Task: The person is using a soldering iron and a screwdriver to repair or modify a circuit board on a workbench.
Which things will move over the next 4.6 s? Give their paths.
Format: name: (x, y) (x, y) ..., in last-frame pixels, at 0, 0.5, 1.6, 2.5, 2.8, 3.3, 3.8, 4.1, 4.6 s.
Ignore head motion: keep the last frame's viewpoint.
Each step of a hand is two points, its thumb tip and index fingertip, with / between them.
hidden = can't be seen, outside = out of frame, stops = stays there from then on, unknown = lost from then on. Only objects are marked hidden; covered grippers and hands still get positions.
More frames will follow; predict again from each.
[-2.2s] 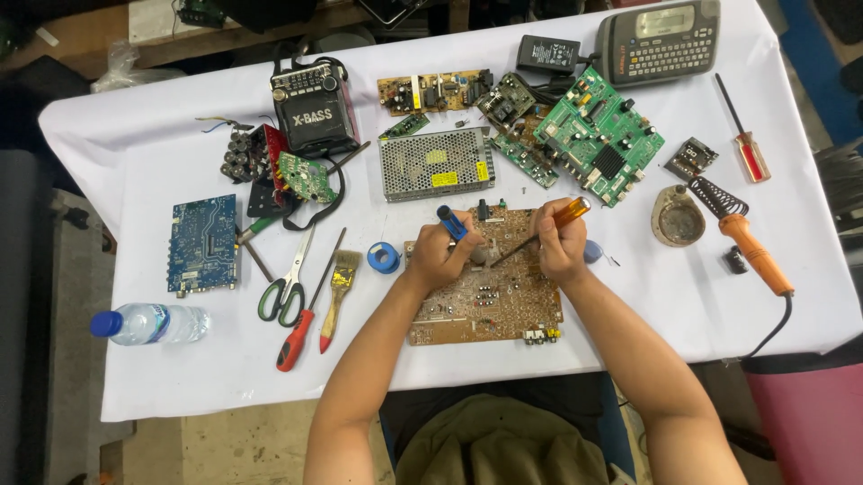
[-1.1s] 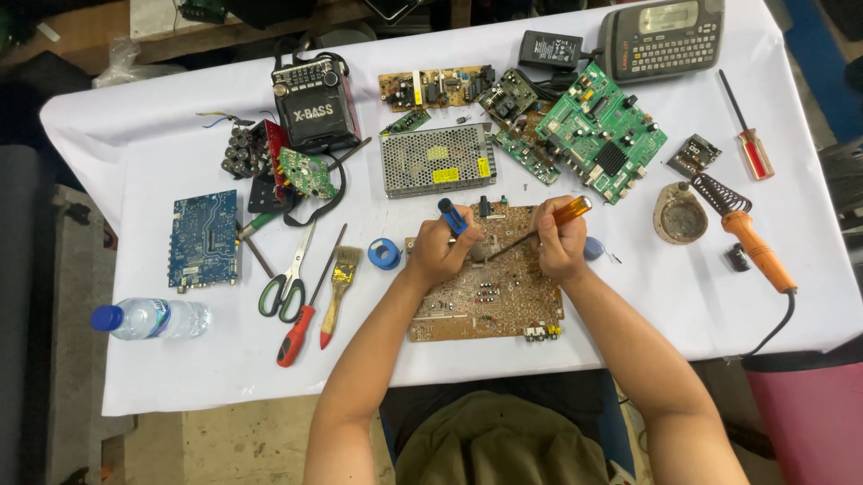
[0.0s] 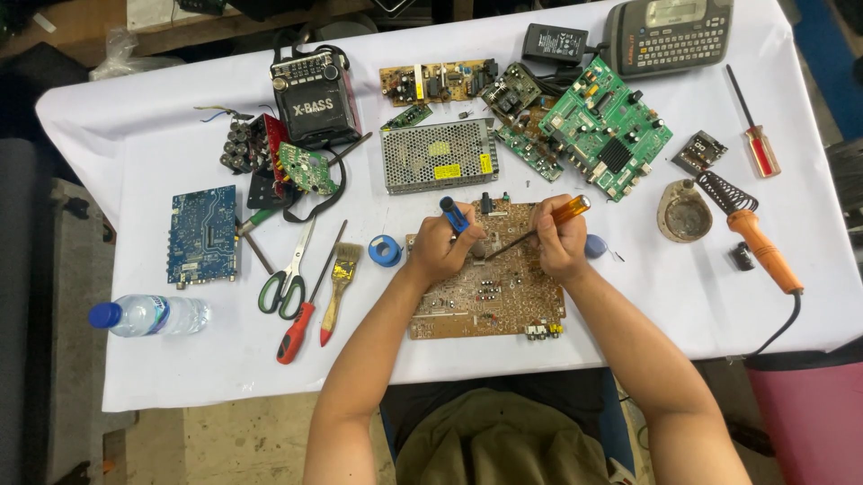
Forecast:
orange-handled screwdriver: (541, 228) (543, 227) (516, 241) (518, 241) (515, 243) (504, 249) stops
right hand: (547, 213)/(538, 222) (551, 213)/(540, 222) (526, 227)/(522, 228) (529, 226)/(526, 228) (529, 228)/(525, 230) (512, 242)/(509, 241) (512, 246)/(508, 245) stops

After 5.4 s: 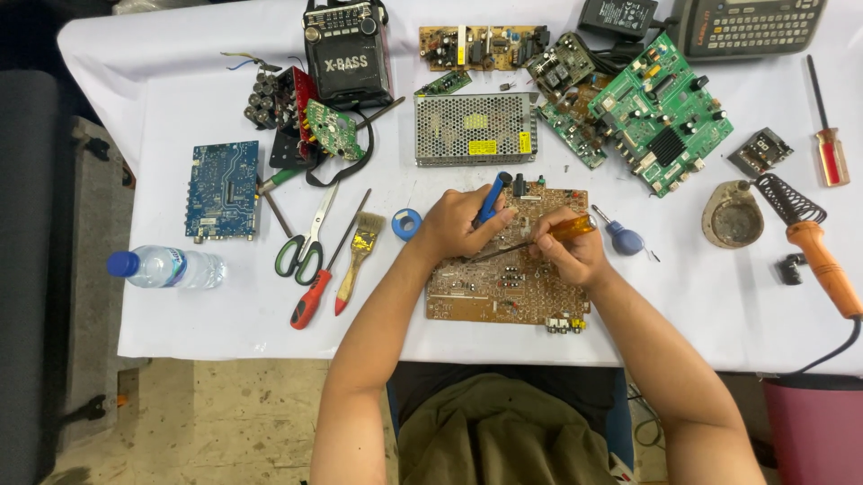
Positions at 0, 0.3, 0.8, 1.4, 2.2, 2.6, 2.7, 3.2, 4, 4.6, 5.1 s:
blue and gray desoldering pump: (487, 207) (485, 206) (481, 204) (494, 208) (496, 208) (497, 210) (499, 212) (501, 211) (526, 232) (524, 228) (532, 236)
orange-handled screwdriver: (531, 241) (532, 240) (550, 232) (562, 233) (564, 229) (577, 227) (580, 229) (588, 231) (585, 228) (576, 230) (574, 230)
left hand: (511, 213)/(498, 218) (510, 212)/(497, 215) (508, 209)/(499, 209) (514, 203)/(511, 206) (514, 209)/(514, 212) (516, 212)/(515, 217) (518, 214)/(515, 218) (519, 215)/(517, 217) (544, 239)/(540, 240) (542, 234)/(538, 233) (549, 243)/(545, 245)
right hand: (542, 238)/(539, 235) (542, 238)/(538, 236) (557, 227)/(552, 229) (563, 221)/(558, 228) (567, 216)/(560, 225) (578, 209)/(569, 221) (578, 208)/(567, 223) (584, 210)/(576, 224) (582, 207)/(573, 222) (571, 208)/(563, 227) (567, 207)/(562, 226)

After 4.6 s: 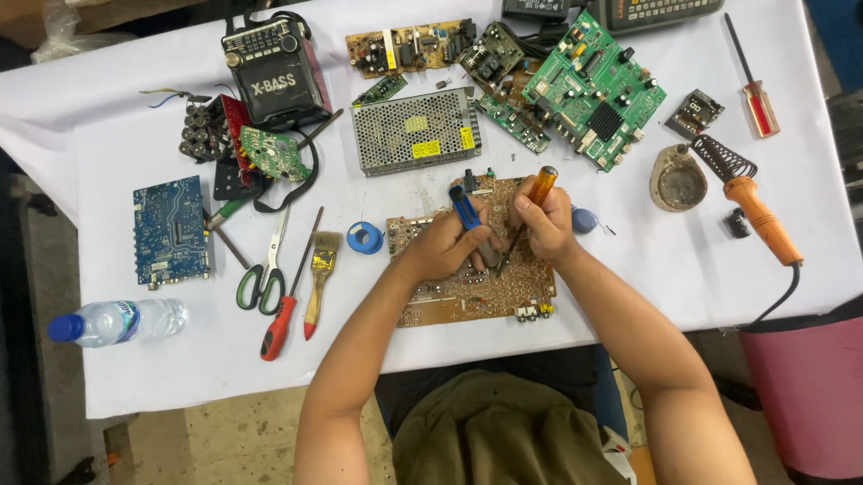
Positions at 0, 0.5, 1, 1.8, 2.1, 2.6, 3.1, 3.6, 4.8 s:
blue and gray desoldering pump: (473, 225) (482, 232) (482, 229) (483, 229) (483, 230) (486, 230) stops
orange-handled screwdriver: (527, 218) (526, 218) (530, 217) (532, 216) (539, 217) (547, 214) (554, 210) stops
left hand: (490, 229)/(488, 227) (498, 237)/(497, 238) (497, 234)/(498, 236) (498, 231)/(499, 234) (495, 234)/(496, 235) (497, 234)/(498, 234) (498, 235)/(498, 235) (499, 234)/(499, 234) (503, 237)/(505, 240)
right hand: (519, 197)/(515, 216) (515, 197)/(515, 216) (519, 194)/(517, 212) (518, 192)/(522, 215) (523, 191)/(530, 217) (530, 185)/(540, 213) (537, 177)/(549, 211) (532, 182)/(545, 214) (529, 189)/(543, 215)

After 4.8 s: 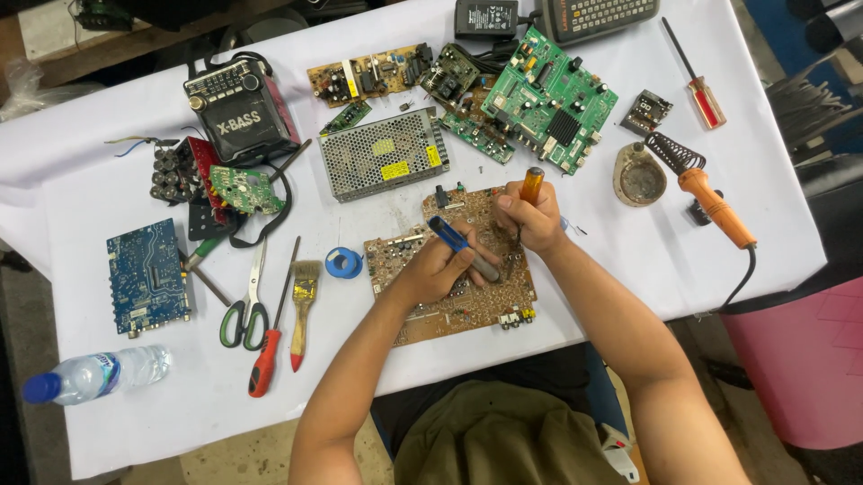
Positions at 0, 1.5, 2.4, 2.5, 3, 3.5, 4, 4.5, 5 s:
blue and gray desoldering pump: (462, 248) (454, 242) (439, 229) (439, 228) (436, 226) (440, 227) (443, 229) (440, 226) (435, 224)
orange-handled screwdriver: (523, 216) (530, 214) (541, 205) stops
left hand: (476, 249)/(479, 252) (467, 244)/(467, 243) (453, 229)/(453, 227) (453, 226)/(452, 224) (450, 223)/(448, 223) (456, 224)/(452, 222) (461, 228)/(457, 224) (455, 226)/(453, 224) (450, 221)/(447, 219)
right hand: (498, 199)/(514, 224) (507, 193)/(523, 218) (534, 170)/(531, 201) (534, 169)/(532, 200) (537, 168)/(531, 197) (541, 167)/(533, 196) stops

